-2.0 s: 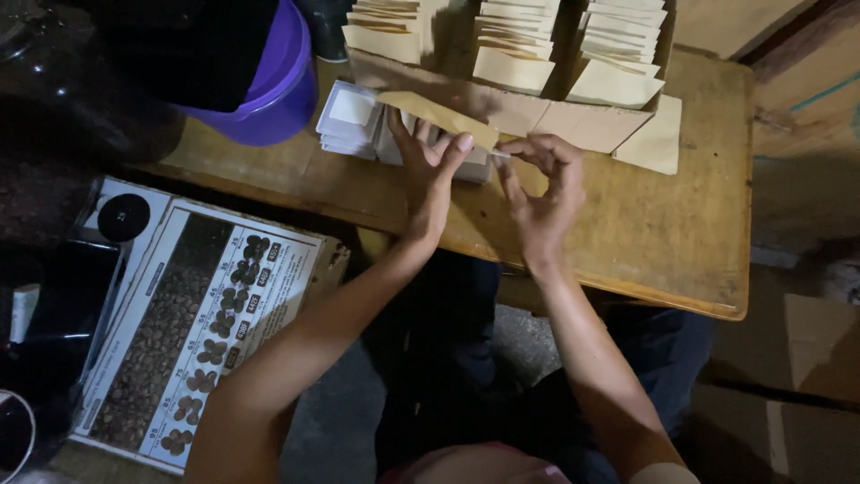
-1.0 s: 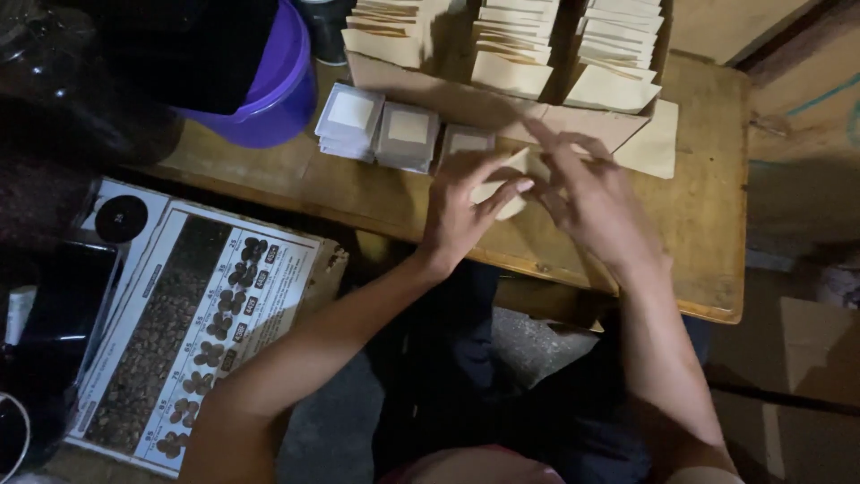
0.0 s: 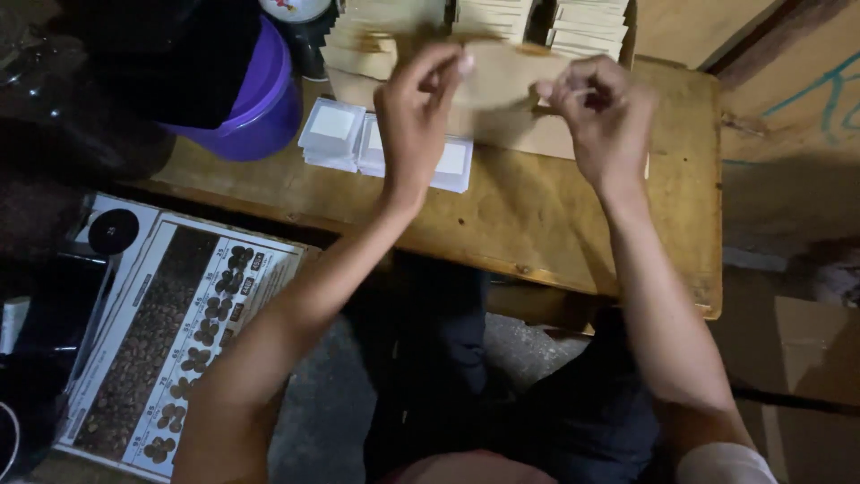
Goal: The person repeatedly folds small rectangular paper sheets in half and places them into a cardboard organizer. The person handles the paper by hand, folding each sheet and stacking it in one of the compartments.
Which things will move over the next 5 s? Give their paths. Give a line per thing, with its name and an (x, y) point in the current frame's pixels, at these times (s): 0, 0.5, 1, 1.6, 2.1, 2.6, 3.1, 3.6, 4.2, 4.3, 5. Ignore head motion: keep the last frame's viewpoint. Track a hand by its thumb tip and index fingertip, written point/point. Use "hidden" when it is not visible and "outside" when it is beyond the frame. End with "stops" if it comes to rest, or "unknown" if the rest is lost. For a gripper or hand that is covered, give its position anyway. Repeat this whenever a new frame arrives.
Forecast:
tan paper envelope: (505, 81) (482, 83) (475, 87) (477, 87) stops
tan paper envelope: (625, 141) (625, 141) (625, 141) (625, 141) (625, 141) (625, 141) (626, 137) (633, 131) (580, 146) (522, 156) (485, 156)
left hand: (466, 64)/(468, 54) (445, 79)/(448, 85) (425, 96)/(439, 105) (450, 86)/(453, 75) (452, 133)/(458, 120) (497, 204)/(505, 191) (506, 221)/(515, 213) (501, 218)/(514, 208) (515, 224)/(506, 172) (487, 182)/(479, 180) (448, 150)/(444, 162)
right hand: (547, 84)/(556, 93) (539, 107)/(516, 111) (531, 94)/(512, 86) (541, 91)/(511, 77) (731, 49)/(692, 73) (636, 134)/(668, 128) (628, 138)/(648, 140) (645, 133)/(667, 138) (568, 162)/(595, 128) (518, 162)/(531, 140) (519, 155)/(522, 138)

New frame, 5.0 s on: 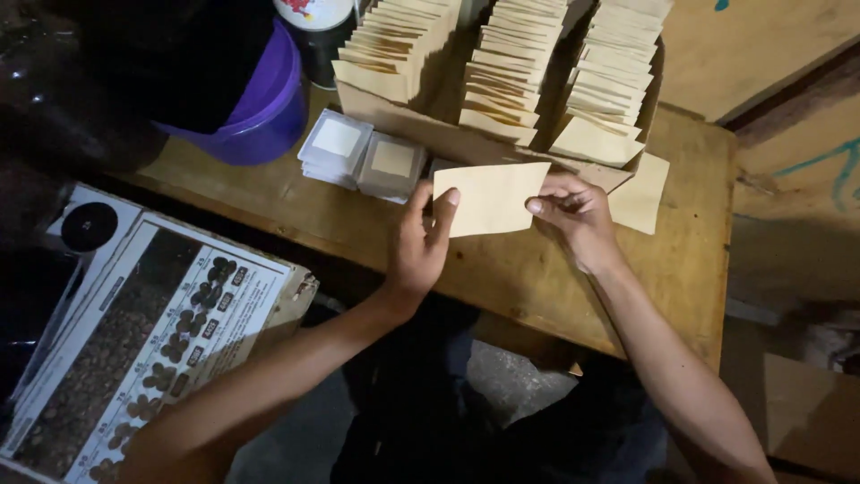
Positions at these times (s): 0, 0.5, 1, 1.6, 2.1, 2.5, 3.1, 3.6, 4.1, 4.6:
tan paper envelope: (490, 198) (496, 196) (496, 197) (498, 199) (507, 204) (506, 206) (505, 207) (507, 203) (512, 206) (522, 193)
left hand: (453, 196)/(447, 206) (448, 191)/(444, 197) (449, 191)/(446, 195) (452, 190)/(447, 196) (480, 214)/(475, 209) (474, 214)/(468, 213) (477, 233)/(463, 229) (478, 225)/(448, 241) (478, 221)/(450, 242) (489, 220)/(485, 209)
right hand: (527, 204)/(532, 186) (530, 202)/(548, 182) (530, 205)/(546, 180) (530, 207)/(541, 188) (527, 204)/(542, 212) (523, 202)/(537, 207) (509, 217)/(528, 209) (519, 215)/(525, 209) (540, 211)/(522, 192) (566, 188)/(544, 187)

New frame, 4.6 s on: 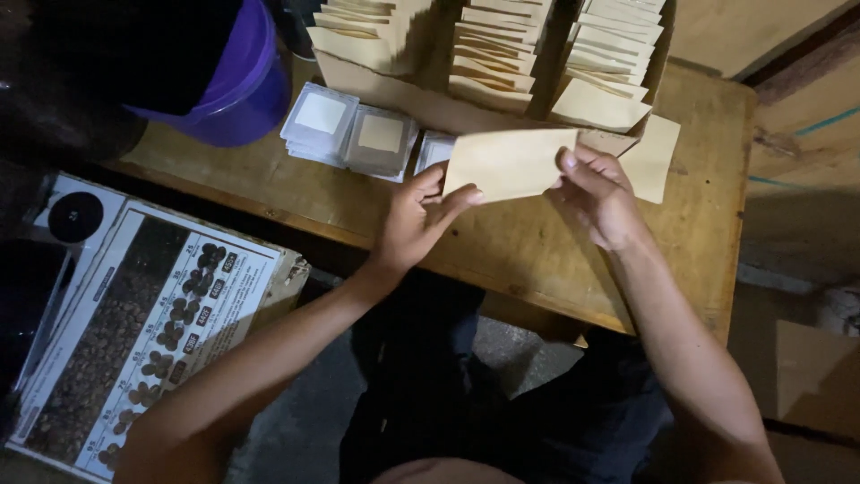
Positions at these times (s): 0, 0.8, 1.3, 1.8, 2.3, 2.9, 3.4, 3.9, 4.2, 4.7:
tan paper envelope: (509, 164) (523, 152) (449, 165) (392, 139) (384, 139) (371, 136) (415, 153) (434, 167) (435, 169) (450, 179)
white square sachet: (435, 151) (435, 151) (435, 151) (435, 151) (434, 175) (476, 187) (517, 218) (499, 228) (490, 233) hidden
left hand: (480, 194)/(476, 182) (448, 169)/(447, 138) (466, 216)/(415, 111) (419, 169)/(345, 108) (401, 165)/(314, 120) (371, 148)/(299, 116) (388, 159)/(371, 141) (445, 188)/(376, 132) (432, 187)/(379, 143) (450, 189)/(388, 153)
right hand: (564, 157)/(540, 157) (577, 164)/(558, 149) (436, 272)/(442, 203) (489, 227)/(478, 203) (420, 198)/(456, 164) (495, 188)/(502, 180) (509, 214)/(545, 212) (486, 215)/(493, 213) (497, 229)/(494, 216) (464, 237)/(485, 212)

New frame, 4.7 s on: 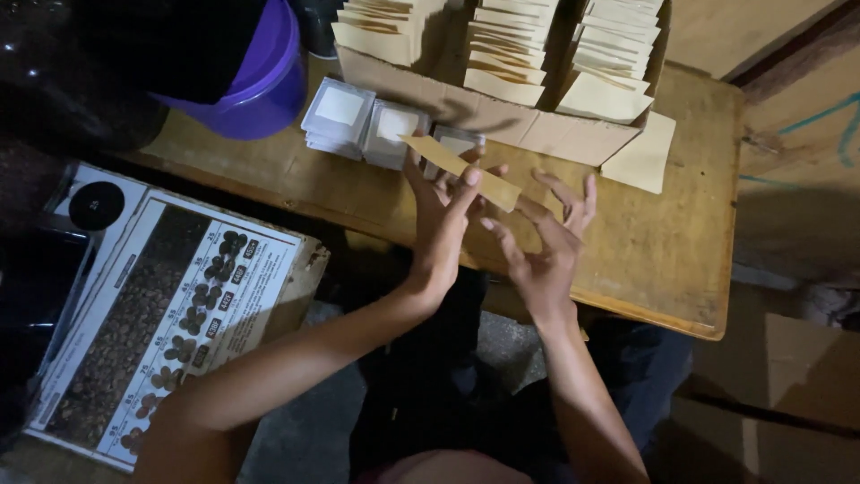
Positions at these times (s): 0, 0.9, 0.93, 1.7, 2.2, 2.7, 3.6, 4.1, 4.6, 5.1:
tan paper envelope: (462, 171) (542, 235) (543, 232) (636, 119) (614, 102) (608, 107) stops
tan paper envelope: (642, 155) (642, 155) (642, 155) (642, 155) (642, 155) (642, 155) (645, 154) (734, 142) (531, 172) (523, 183)
left hand: (477, 168)/(412, 140) (542, 240)/(541, 226) (543, 237)/(541, 225) (634, 119)/(638, 104) (611, 89)/(635, 69) (602, 93)/(629, 61) (531, 245)/(537, 243) (526, 222)/(531, 215) (503, 185)/(491, 194) (494, 180)/(480, 194)
right hand: (487, 216)/(508, 191) (572, 255)/(569, 241) (577, 251)/(573, 239) (702, 122)/(750, 107) (677, 102)/(686, 84) (729, 89)/(730, 86) (650, 156)/(694, 144) (722, 167)/(736, 175) (570, 184)/(583, 176) (556, 205)/(590, 181)

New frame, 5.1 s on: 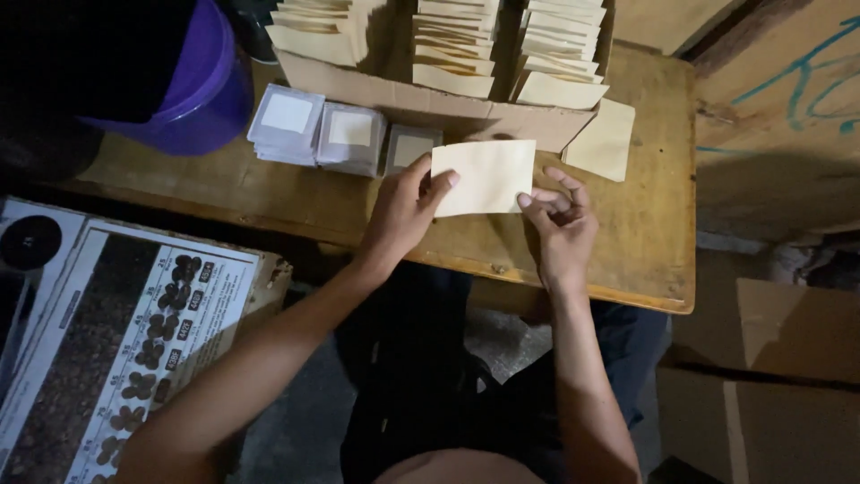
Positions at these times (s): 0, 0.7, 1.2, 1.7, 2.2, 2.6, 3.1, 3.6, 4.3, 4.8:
tan paper envelope: (482, 176) (487, 187) (485, 188) (495, 186) (494, 189) (514, 179) (496, 192) (492, 169) (400, 155) (334, 134)
left hand: (450, 176)/(439, 192) (458, 172)/(444, 179) (459, 168)/(441, 176) (462, 183)/(446, 186) (455, 171)/(447, 194) (465, 188)/(461, 179) (453, 176)/(457, 177) (417, 197)/(396, 119) (443, 182)/(378, 97) (379, 141)/(283, 88)
right hand: (516, 196)/(549, 169) (517, 197)/(546, 195) (509, 204)/(532, 186) (536, 188)/(533, 194) (528, 197)/(519, 197) (560, 195)/(543, 192) (548, 200)/(536, 204) (496, 238)/(513, 190) (441, 225)/(446, 198) (401, 178)/(434, 150)

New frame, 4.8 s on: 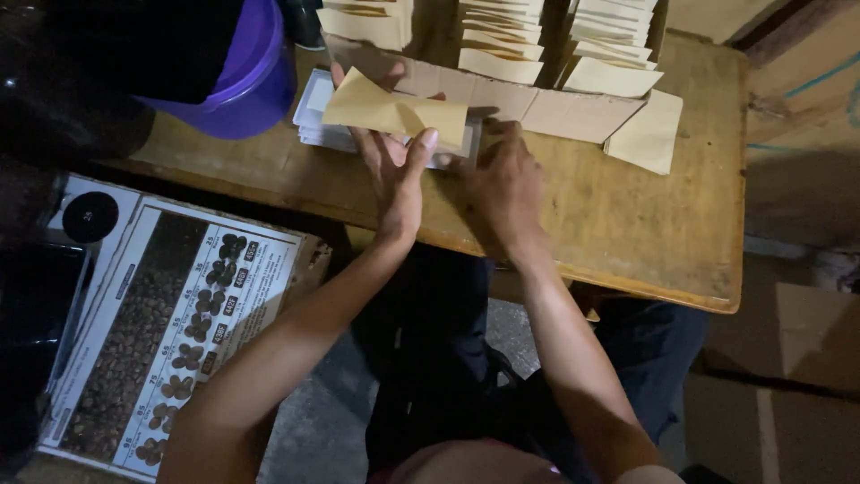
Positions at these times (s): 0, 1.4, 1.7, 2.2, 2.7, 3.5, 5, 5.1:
tan paper envelope: (396, 113) (453, 150) (457, 157) (473, 162) (528, 164) (524, 205) (629, 88) (624, 91)
white square sachet: (461, 142) (534, 191) (529, 200) hidden hidden hidden hidden hidden
left hand: (442, 120)/(344, 68) (477, 164)/(396, 106) (488, 172)/(411, 112) (507, 180)/(440, 115) (500, 172)/(444, 124) (511, 184)/(518, 181) (594, 69)/(599, 67) (567, 72)/(586, 74)
right hand: (448, 162)/(483, 135) (526, 188)/(532, 186) (512, 193)/(537, 186) (525, 205)/(545, 175) (557, 201)/(602, 151) (553, 218)/(575, 169) (692, 77)/(686, 77) (675, 85)/(669, 85)

